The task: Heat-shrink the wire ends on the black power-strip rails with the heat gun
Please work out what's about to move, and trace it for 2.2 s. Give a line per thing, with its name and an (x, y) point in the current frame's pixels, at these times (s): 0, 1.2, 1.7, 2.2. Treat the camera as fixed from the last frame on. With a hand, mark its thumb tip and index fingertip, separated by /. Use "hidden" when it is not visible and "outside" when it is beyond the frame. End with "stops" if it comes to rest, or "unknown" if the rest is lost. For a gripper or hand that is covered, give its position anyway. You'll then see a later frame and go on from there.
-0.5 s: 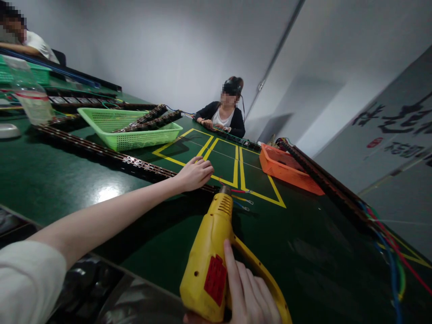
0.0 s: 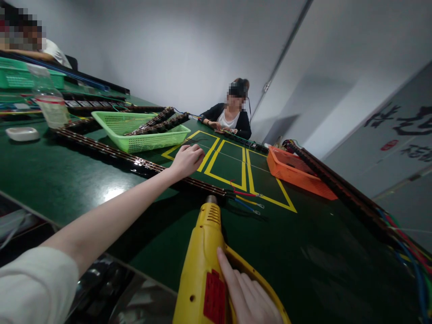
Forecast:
black power-strip rail with wires: (138, 165) (151, 161) hidden hidden
left hand: (203, 155)/(203, 157) (223, 188)/(240, 187) (219, 193)/(231, 192) (217, 188)/(223, 191)
right hand: (221, 287)/(223, 247) (230, 179)/(231, 171) unknown

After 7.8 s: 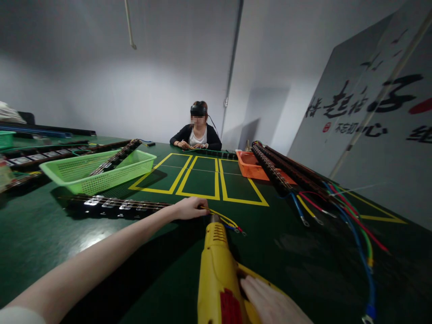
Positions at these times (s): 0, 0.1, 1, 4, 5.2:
black power-strip rail with wires: (134, 210) (133, 210) (121, 215) (123, 210) (118, 211)
left hand: (208, 212)/(206, 211) (210, 212)/(210, 210) (216, 196)/(213, 199) (221, 203)/(213, 209) (220, 201)/(210, 207)

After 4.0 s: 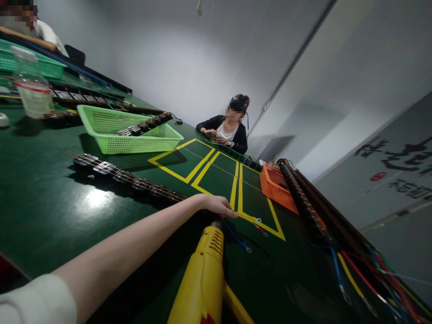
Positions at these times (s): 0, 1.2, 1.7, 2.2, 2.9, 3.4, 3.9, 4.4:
yellow heat gun: hidden hidden hidden (223, 318) (203, 304) (239, 314) (215, 307) (194, 317)
black power-strip rail with wires: (138, 184) (134, 182) (135, 182) (135, 181) (129, 185) stops

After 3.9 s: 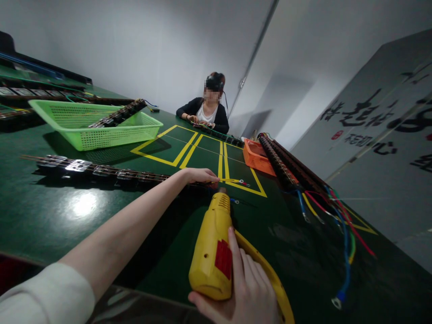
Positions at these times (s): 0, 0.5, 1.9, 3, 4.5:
yellow heat gun: (214, 245) (198, 251) (223, 244) (233, 238) (215, 242)
left hand: (224, 183)/(217, 187) (224, 185)/(216, 190) (218, 188)/(218, 186) (218, 193)/(217, 191) (222, 185)/(215, 188)
right hand: (191, 294)/(232, 232) (169, 317)/(221, 233) (206, 293)/(242, 231) (216, 271)/(248, 227) (195, 290)/(234, 229)

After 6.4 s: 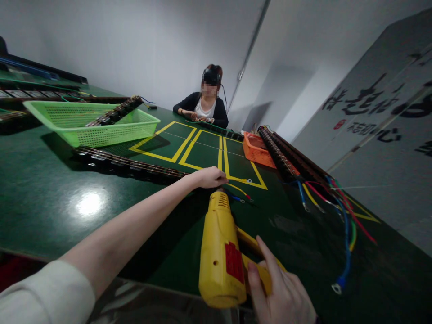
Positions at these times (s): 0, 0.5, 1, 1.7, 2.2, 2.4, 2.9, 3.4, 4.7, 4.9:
yellow heat gun: (221, 248) (252, 256) (243, 252) (223, 246) (254, 254) (253, 252) (227, 245) (228, 244) (218, 242) (211, 238)
left hand: (227, 182)/(221, 185) (227, 182)/(221, 185) (228, 180)/(220, 185) (228, 181)/(219, 185) (228, 181)/(219, 185) (228, 181)/(219, 185) (228, 181)/(220, 185) (227, 178)/(223, 178) (215, 184)/(215, 181) (215, 186)/(217, 182)
right hand: (247, 265)/(259, 239) (282, 266)/(284, 247) (270, 272)/(270, 263) (251, 263)/(257, 245) (279, 268)/(286, 247) (279, 270)/(285, 249) (250, 261)/(250, 246) (255, 258)/(254, 246) (195, 298)/(237, 231) (187, 290)/(233, 226)

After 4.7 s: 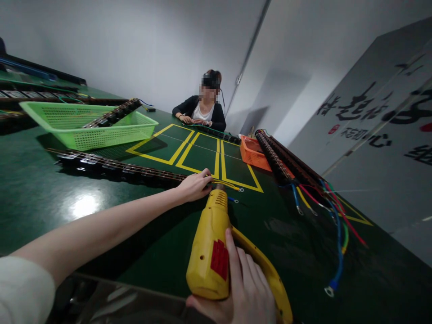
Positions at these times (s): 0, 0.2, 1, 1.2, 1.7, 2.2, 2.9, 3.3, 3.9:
yellow heat gun: (211, 244) (204, 240) (223, 236) (235, 241) (227, 240) (204, 236) (232, 241) (227, 238) (204, 236)
right hand: (187, 300)/(230, 233) (179, 292)/(226, 228) (210, 274)/(243, 227) (222, 276)/(254, 232) (211, 278)/(249, 232) (183, 280)/(224, 227) (258, 279)/(267, 252) (245, 279)/(259, 255) (219, 273)/(239, 249)

